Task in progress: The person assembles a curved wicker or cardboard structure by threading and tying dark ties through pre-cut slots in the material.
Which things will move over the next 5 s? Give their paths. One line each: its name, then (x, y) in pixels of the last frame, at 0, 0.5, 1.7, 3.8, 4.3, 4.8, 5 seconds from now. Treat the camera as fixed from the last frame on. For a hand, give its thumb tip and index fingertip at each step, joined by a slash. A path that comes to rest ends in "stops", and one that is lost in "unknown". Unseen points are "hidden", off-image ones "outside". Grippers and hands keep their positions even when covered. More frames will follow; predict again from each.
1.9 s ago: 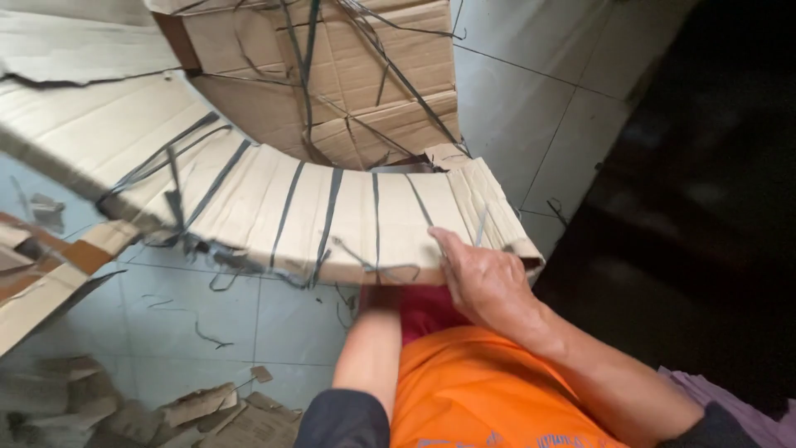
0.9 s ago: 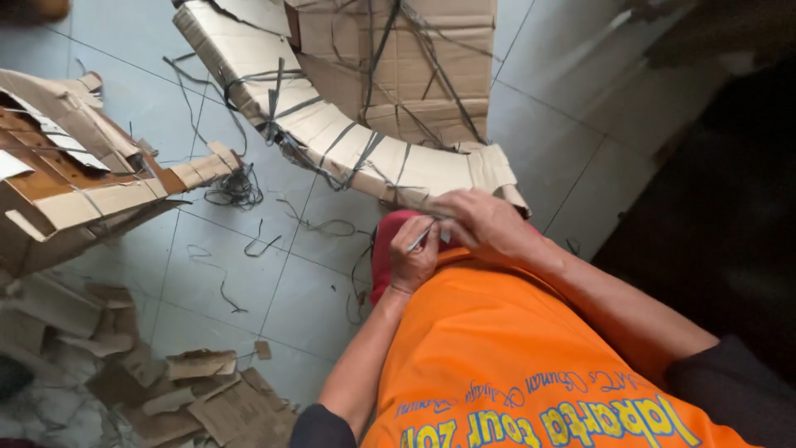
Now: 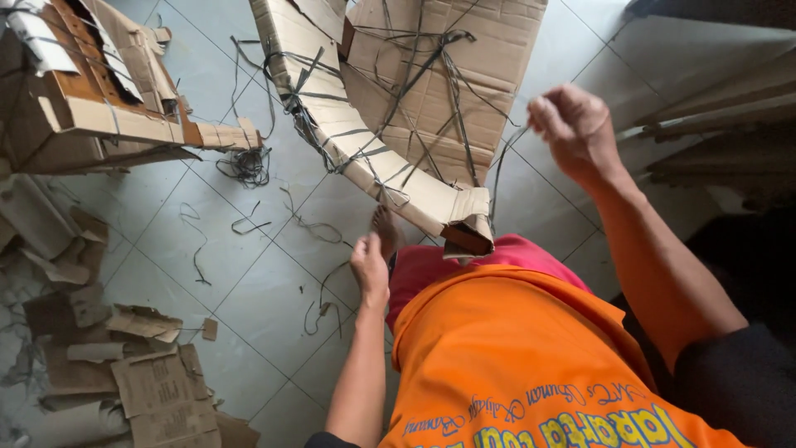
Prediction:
cardboard-wrapped curved chair: (404, 106) (404, 106) (362, 84) hidden hidden hidden (416, 43)
left hand: (374, 238)/(380, 241) (403, 283)/(400, 286) (299, 290)/(303, 290) outside outside outside outside
right hand: (537, 103)/(530, 113) (475, 148)/(480, 110) (358, 184)/(380, 173) unknown

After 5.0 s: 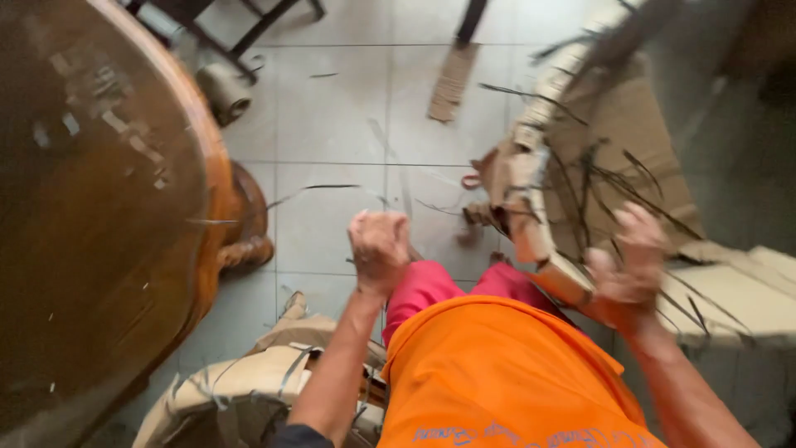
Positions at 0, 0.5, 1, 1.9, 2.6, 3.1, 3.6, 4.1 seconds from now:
long dark plastic tie: (336, 188) (614, 318) (707, 316) outside outside outside outside outside
left hand: (403, 223)/(403, 225) (604, 316)/(604, 314) (611, 355)/(609, 360) (678, 441)/outside outside outside outside outside/(795, 281)
right hand: (597, 258)/(622, 220) (635, 312)/(624, 326) outside/(792, 289) outside outside outside outside outside

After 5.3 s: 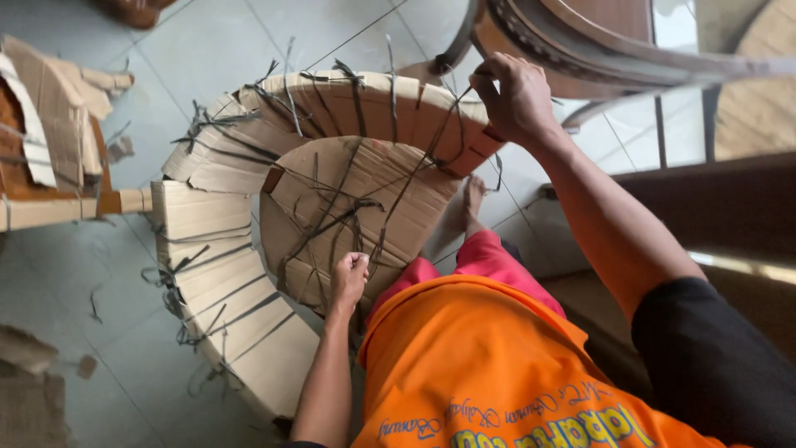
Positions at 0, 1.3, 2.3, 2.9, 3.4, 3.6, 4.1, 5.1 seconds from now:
long dark plastic tie: (420, 165) (456, 90) (425, 141) (431, 135) (435, 130) (423, 148) (451, 102) (439, 106)
left hand: (363, 256)/(368, 262) (453, 105)/(424, 117) (423, 144)/(442, 150) (417, 125)/(434, 132) (411, 139)/(427, 147) (410, 136)/(425, 143) (419, 123)/(433, 130) (434, 117)/(430, 118)
right hand: (478, 79)/(485, 88) (464, 45)/(459, 37) (434, 108)/(427, 87) (436, 87)/(429, 84) (435, 101)/(430, 119) (419, 133)/(423, 142) (445, 68)/(443, 86) (449, 90)/(450, 102)

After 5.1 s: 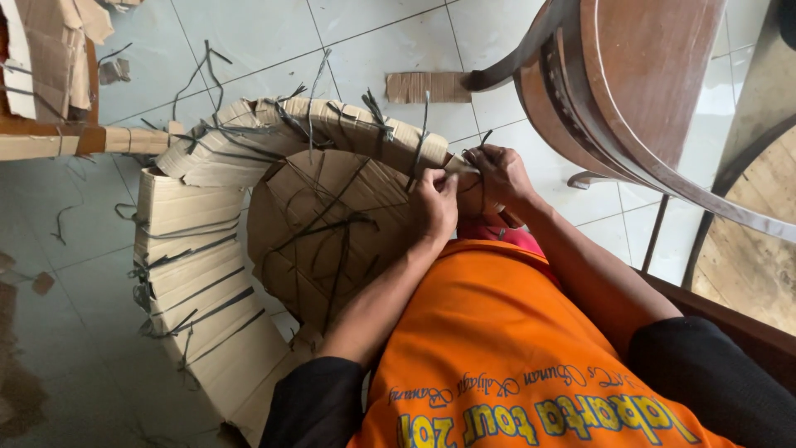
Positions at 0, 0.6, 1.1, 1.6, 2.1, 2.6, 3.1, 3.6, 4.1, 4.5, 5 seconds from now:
long dark plastic tie: (458, 167) (444, 151) (457, 141) (452, 147) (449, 152) (441, 151) (439, 163) stops
left hand: (449, 178)/(446, 174) (432, 148)/(439, 152) (452, 155)/(456, 157) (451, 149)/(452, 169) (445, 141)/(451, 160) (436, 141)/(444, 158) (434, 135)/(437, 158) (424, 150)/(426, 142) (464, 181)/(449, 186) (445, 175)/(446, 185) (435, 168)/(443, 164)
right hand: (473, 155)/(470, 165) (452, 133)/(455, 143) (458, 140)/(457, 143) (466, 141)/(463, 144) (463, 147)/(454, 129) (442, 174)/(441, 142) (446, 181)/(450, 179) (452, 166)/(449, 169) (451, 167)/(446, 168) (450, 162)/(450, 163) (452, 157)/(453, 158)

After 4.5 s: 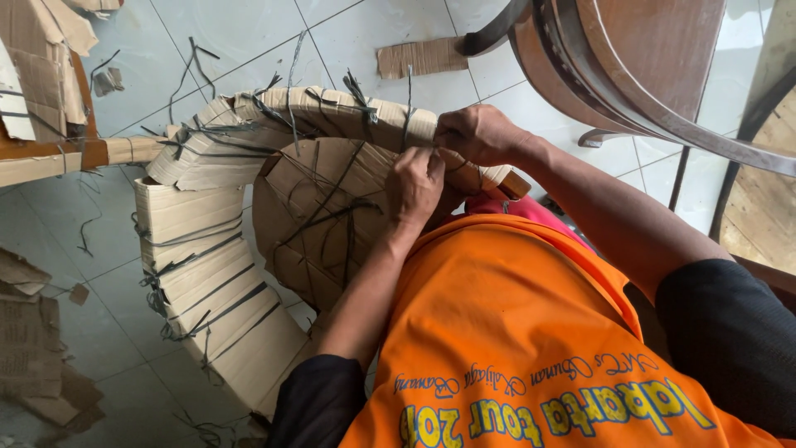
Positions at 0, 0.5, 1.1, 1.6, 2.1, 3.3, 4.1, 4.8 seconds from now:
long dark plastic tie: (435, 147) (433, 141) (436, 135) (450, 125) (439, 117) (436, 128) stops
left hand: (435, 154)/(437, 164) (423, 148)/(431, 143) (404, 148)/(424, 169) (425, 121)/(442, 135) (450, 127)/(449, 133) (433, 132)/(425, 116) stops
right hand: (438, 139)/(439, 140) (440, 134)/(442, 135) (455, 109)/(460, 114) (475, 105)/(476, 111) (442, 100)/(433, 106) (448, 134)/(444, 129) (448, 136)/(444, 129) (443, 138)/(439, 121)

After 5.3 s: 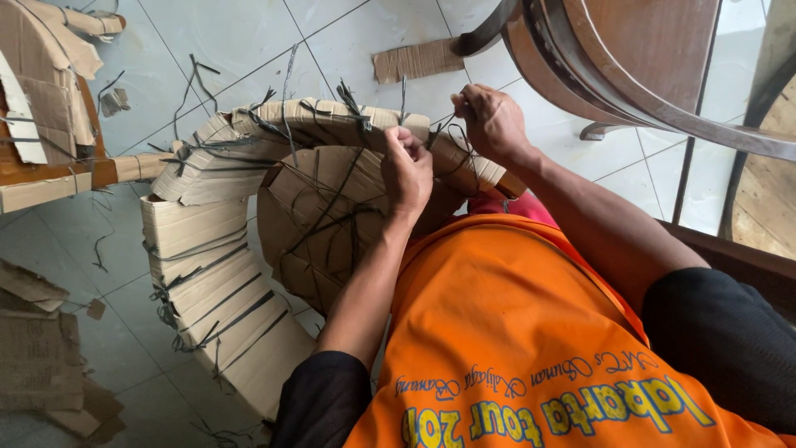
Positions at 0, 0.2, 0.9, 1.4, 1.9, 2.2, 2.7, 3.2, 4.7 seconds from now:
cardboard-wrapped curved chair: (308, 230) (308, 230) (304, 238) (318, 256) (326, 278) (337, 284) (349, 264) (342, 264) (344, 257)
long dark plastic tie: (439, 131) (439, 134) (466, 153) (466, 153) (466, 153) (466, 153) hidden hidden hidden
left hand: (420, 149)/(411, 138) (416, 159)/(406, 144) (309, 265)/(292, 258) (255, 374)/(221, 390) (248, 391)/(227, 402) (248, 386)/(227, 396) (249, 389)/(240, 394) (248, 359)/(220, 360) (250, 358)/(227, 363)
right hand: (458, 98)/(463, 114) (462, 92)/(468, 115) (472, 179)/(482, 146) (474, 159)/(505, 153) (508, 186)/(537, 182) (526, 200)/(549, 193) (528, 269)/(539, 253) (407, 348)/(404, 334) (395, 343)/(395, 336)

